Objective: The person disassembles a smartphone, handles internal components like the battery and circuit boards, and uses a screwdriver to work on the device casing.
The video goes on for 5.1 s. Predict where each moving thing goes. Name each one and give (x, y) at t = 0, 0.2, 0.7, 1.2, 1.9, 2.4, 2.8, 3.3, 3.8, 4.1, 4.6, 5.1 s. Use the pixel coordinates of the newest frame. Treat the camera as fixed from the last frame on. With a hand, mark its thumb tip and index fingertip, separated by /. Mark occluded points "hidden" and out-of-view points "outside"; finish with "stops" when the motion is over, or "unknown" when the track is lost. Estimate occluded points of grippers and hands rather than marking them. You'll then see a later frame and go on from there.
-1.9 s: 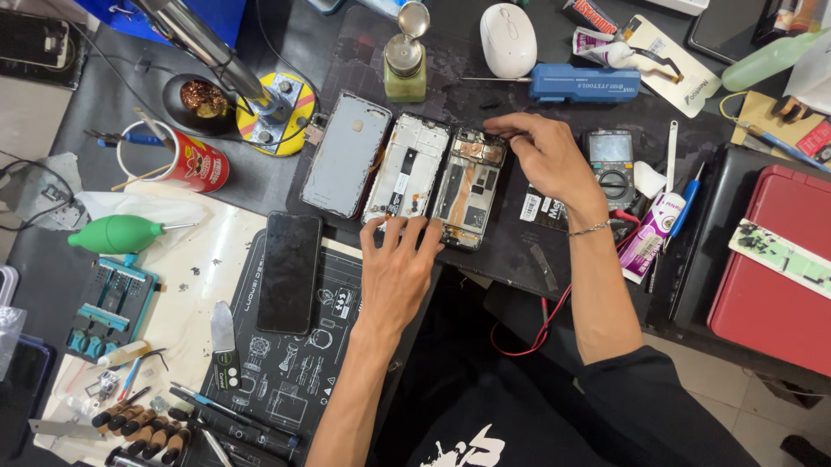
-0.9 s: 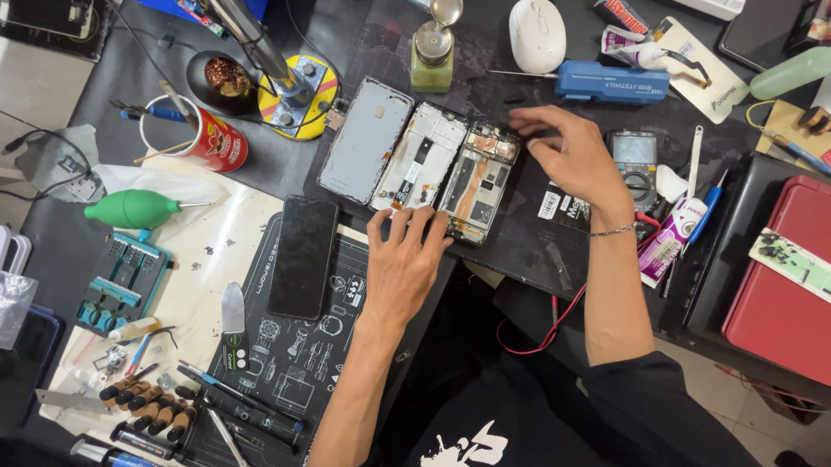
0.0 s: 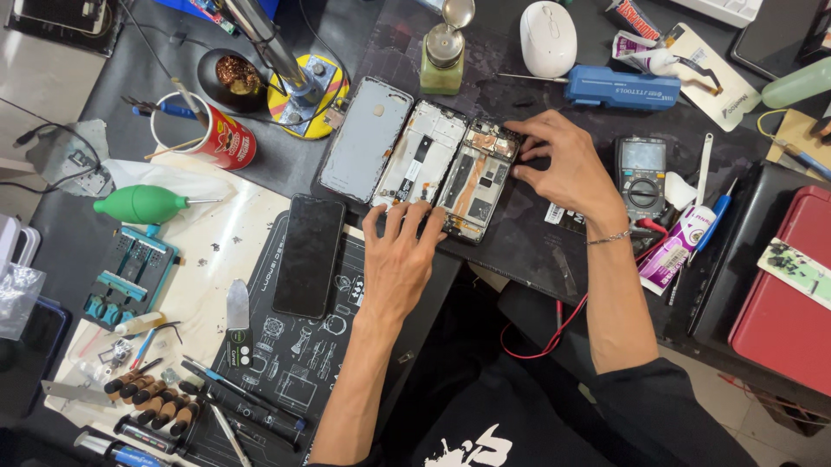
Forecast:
green glass dispenser bottle with metal lid: (443, 64) (443, 64) (443, 64) (443, 64) (457, 42) (460, 3) outside stops
white computer mouse: (548, 39) (548, 39) (548, 39) (548, 39) (548, 39) (542, 44) (537, 48) (530, 41) (545, 25) stops
blue rotary tool with metal rod: (622, 88) (622, 88) (622, 88) (622, 88) (622, 88) (622, 88) (622, 88) (622, 88) (601, 94) (590, 89) (594, 79) (582, 86)
left hand: (439, 232)/(437, 208) (436, 232)/(436, 206) (429, 241)/(430, 200) (412, 113)/(409, 87) (432, 76)/(429, 37) (435, 38)/(430, 13) (476, 92)/(474, 76) (471, 90)/(471, 90) (480, 60)/(481, 62) (482, 29)/(478, 35) (483, 62)/(483, 56) (489, 117)/(487, 103)
right hand: (514, 174)/(505, 126) (512, 174)/(503, 126) (519, 169)/(502, 124) (485, 120)/(491, 70) (464, 88)/(481, 25) (468, 57)/outside (510, 74)/(557, 6) (520, 88)/(550, 10) (546, 128)/(557, 72) (555, 121)/(572, 68) (568, 109)/(599, 54) (553, 114)/(572, 63)

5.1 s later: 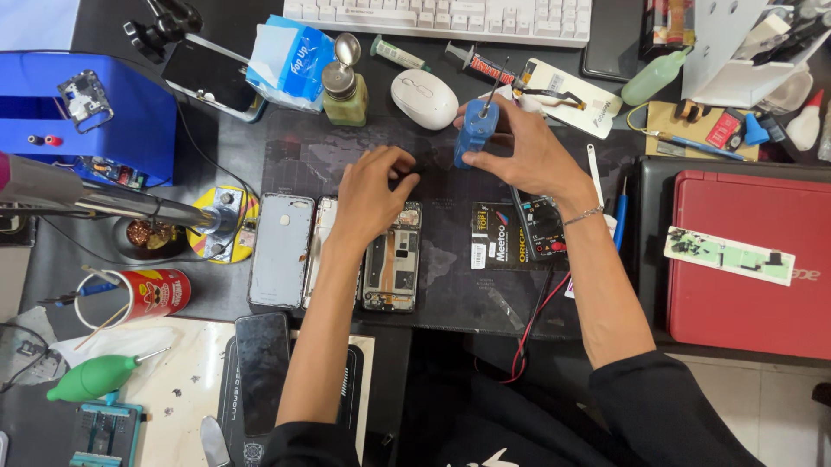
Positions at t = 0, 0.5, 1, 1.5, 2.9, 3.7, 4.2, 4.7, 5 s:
blue rotary tool with metal rod: (475, 134) (473, 133) (475, 131) (476, 122) (486, 108) stops
black multimeter with red lead: (541, 223) (541, 223) (541, 223) (551, 201) (586, 137) (586, 137) (586, 137) (558, 136) (554, 137)
black Meetoo battery package: (504, 236) (504, 236) (504, 236) (504, 236) (513, 226) (511, 193) stops
purple and white glue tube: (606, 253) (606, 253) (606, 253) (606, 253) hidden (584, 229) (582, 216) (567, 204) (563, 207)
left hand: (415, 180)/(409, 169) (417, 155)/(415, 154) (443, 160)/(443, 138) (481, 160)/(466, 118) (481, 268)/(495, 203) (479, 223)/(483, 169) (480, 220)/(484, 166) stops
right hand: (464, 162)/(462, 117) (483, 172)/(484, 106) (531, 186)/(538, 127) (512, 216)/(552, 164) (537, 273)/(536, 216) (563, 287)/(571, 193) (580, 270)/(563, 182) (572, 259)/(553, 184) (562, 263)/(547, 178)

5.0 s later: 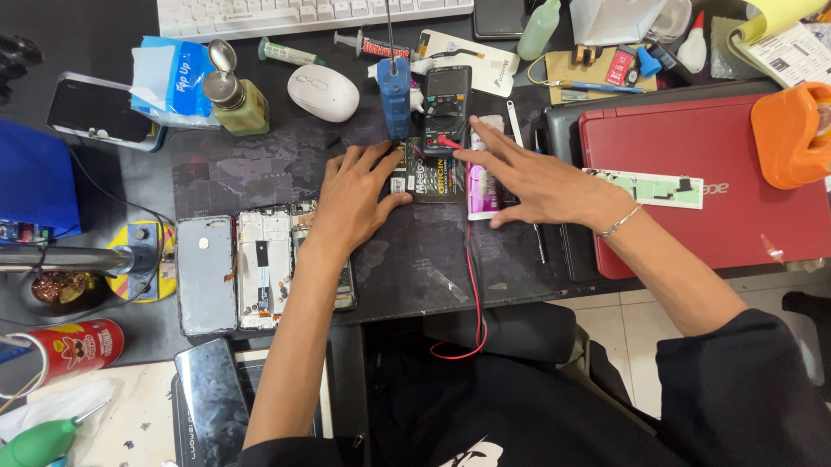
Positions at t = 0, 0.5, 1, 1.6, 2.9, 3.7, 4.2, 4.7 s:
black Meetoo battery package: (430, 169) (436, 164) (429, 166) (414, 158) stops
purple and white glue tube: (484, 175) (480, 172) (477, 148) stops
black smartphone: (213, 401) (213, 401) (213, 401) hidden (225, 439) (232, 430) stops
left hand: (409, 200)/(398, 150) (407, 197)/(408, 152) (401, 197)/(397, 160) (238, 271)/(234, 284) (262, 466)/outside (267, 461)/outside (269, 462)/outside (267, 459)/outside
right hand: (493, 229)/(457, 151) (481, 226)/(447, 146) (472, 202)/(437, 163) (338, 244)/(336, 228) (217, 414)/(183, 420) (199, 409)/(177, 418) (211, 404)/(186, 411) (218, 408)/(187, 416)

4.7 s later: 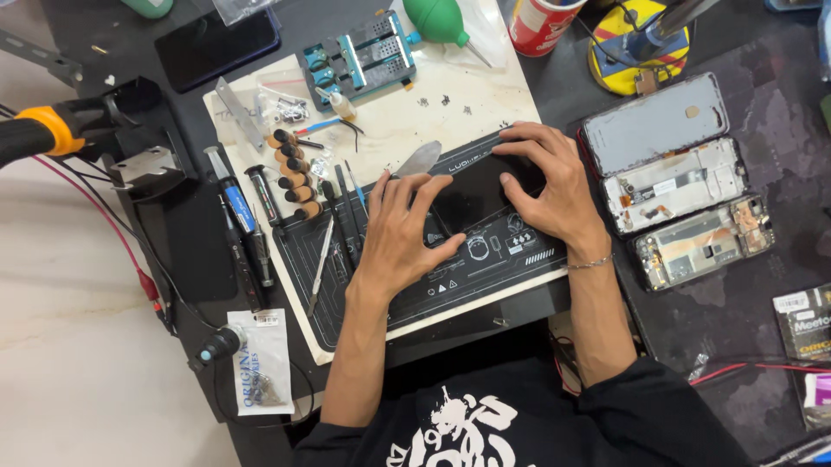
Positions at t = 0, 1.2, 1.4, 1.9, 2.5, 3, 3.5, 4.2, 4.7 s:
black smartphone: (470, 197) (473, 201) (472, 200) (476, 206) (470, 225) (477, 209) (518, 161) (509, 163) (504, 166)
flat metal pry blade with black grip: (415, 163) (415, 163) (415, 163) (415, 163) (415, 163) (415, 163) (415, 182) (441, 212) (472, 245)
left hand: (459, 240)/(446, 176) (453, 222)/(430, 178) (450, 219)/(428, 190) (434, 210)/(427, 197) (413, 205)/(411, 196) (403, 192)/(392, 169) (412, 202)/(402, 175) (447, 214)/(455, 206) (484, 237)/(483, 240)
right hand: (505, 179)/(500, 153) (484, 238)/(484, 160) (481, 235)/(486, 162) (528, 173)/(524, 163) (520, 225)/(465, 212) (503, 247)/(462, 177) (533, 189)/(495, 127) (512, 172)/(495, 128) (503, 177)/(495, 129)

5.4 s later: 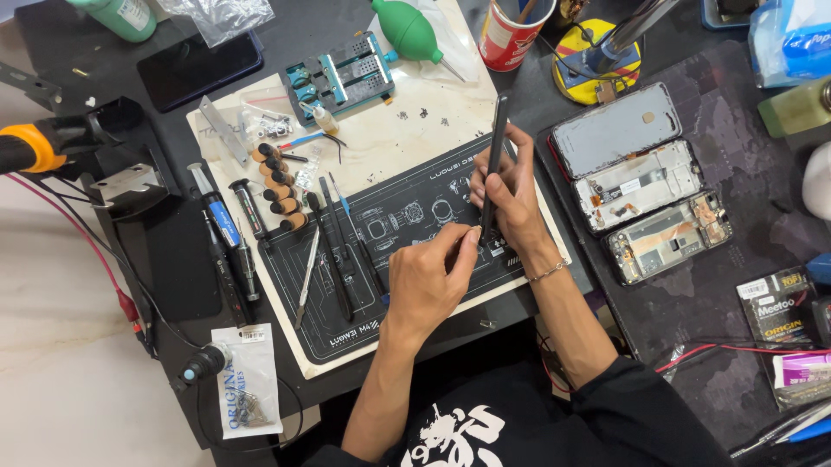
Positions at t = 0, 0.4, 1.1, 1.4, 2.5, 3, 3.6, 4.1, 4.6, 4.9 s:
black smartphone: (493, 166) (494, 165) (477, 173) (480, 167) (463, 180) (455, 188) (451, 198) stops
flat metal pry blade with black grip: (457, 249) (458, 251) (456, 248) (462, 248) (448, 235) (429, 231) (419, 233) (413, 222) (418, 222) (410, 229)
left hand: (474, 233)/(472, 235) (473, 233)/(471, 233) (480, 230)/(482, 238) (481, 223)/(483, 232) (466, 213)/(469, 221) (457, 208)/(459, 223) (452, 216)/(450, 227) (442, 201)/(441, 212) (444, 196)/(445, 205) (441, 206)/(441, 220)
right hand: (491, 179)/(500, 125) (489, 183)/(502, 124) (490, 164)/(470, 138) (497, 161)/(477, 136) (477, 175)/(465, 143) (467, 184)/(456, 152) (457, 193)/(444, 156) (458, 194)/(448, 155) (462, 189)/(449, 153) (456, 195)/(438, 147)

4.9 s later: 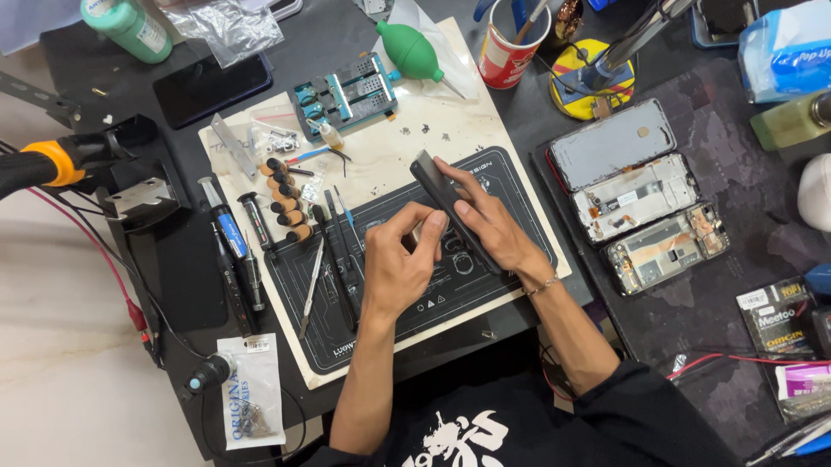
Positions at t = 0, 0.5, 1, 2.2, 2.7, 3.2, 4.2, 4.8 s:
black smartphone: (452, 209) (448, 222) (448, 226) (471, 236) (469, 234) (468, 224) (470, 216) (465, 213)
flat metal pry blade with black grip: (413, 237) (396, 240) (383, 229) hidden hidden hidden hidden hidden
left hand: (442, 214)/(443, 228) (422, 217)/(425, 232) (402, 207)/(405, 220) (421, 226)/(426, 206) (422, 226)/(428, 205) (442, 224)/(436, 193) (421, 207)/(421, 178) (424, 209)/(406, 184)
right hand: (456, 205)/(438, 160) (450, 222)/(430, 177) (450, 267)/(434, 188) (504, 235)/(441, 209) (502, 235)/(439, 218) (496, 227)/(441, 209) (489, 206)/(441, 207) (492, 207)/(438, 201)

